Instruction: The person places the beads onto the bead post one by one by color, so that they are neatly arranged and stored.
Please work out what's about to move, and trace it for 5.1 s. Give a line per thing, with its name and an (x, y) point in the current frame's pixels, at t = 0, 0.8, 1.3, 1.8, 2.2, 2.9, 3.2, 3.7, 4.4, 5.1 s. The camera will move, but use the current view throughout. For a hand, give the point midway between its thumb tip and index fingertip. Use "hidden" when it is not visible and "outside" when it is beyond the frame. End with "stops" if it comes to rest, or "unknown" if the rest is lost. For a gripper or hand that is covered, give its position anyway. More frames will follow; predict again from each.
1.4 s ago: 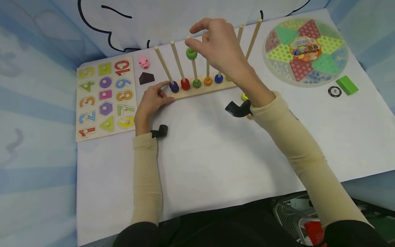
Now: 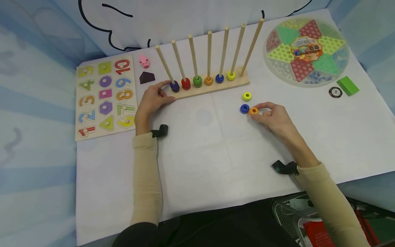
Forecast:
orange wooden bead: (254, 111) (210, 27) (209, 77) stops
blue wooden bead: (244, 108) (244, 108) (244, 108) (244, 108) (244, 108) (243, 62) (229, 23) (221, 75) stops
yellow wooden bead: (247, 96) (247, 96) (247, 96) (247, 96) (247, 96) (247, 96) (247, 96) (247, 96) (247, 96) (253, 16)
right hand: (253, 110) (212, 33) (216, 37) (252, 94) (247, 107) (244, 66) (233, 26) (240, 39) (247, 96) (253, 22)

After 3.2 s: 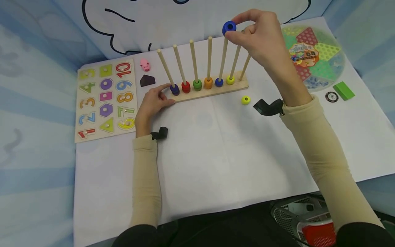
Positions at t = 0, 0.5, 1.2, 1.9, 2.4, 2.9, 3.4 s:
blue wooden bead: (229, 28) (221, 78) stops
yellow wooden bead: (246, 100) (246, 100) (246, 99) (253, 22) (246, 30) (233, 77) (233, 77)
left hand: (175, 94) (175, 94) (175, 93) (175, 94) (175, 93) (175, 93) (145, 70)
right hand: (233, 31) (240, 44) (246, 99) (252, 28) (246, 32) (260, 57) (266, 66)

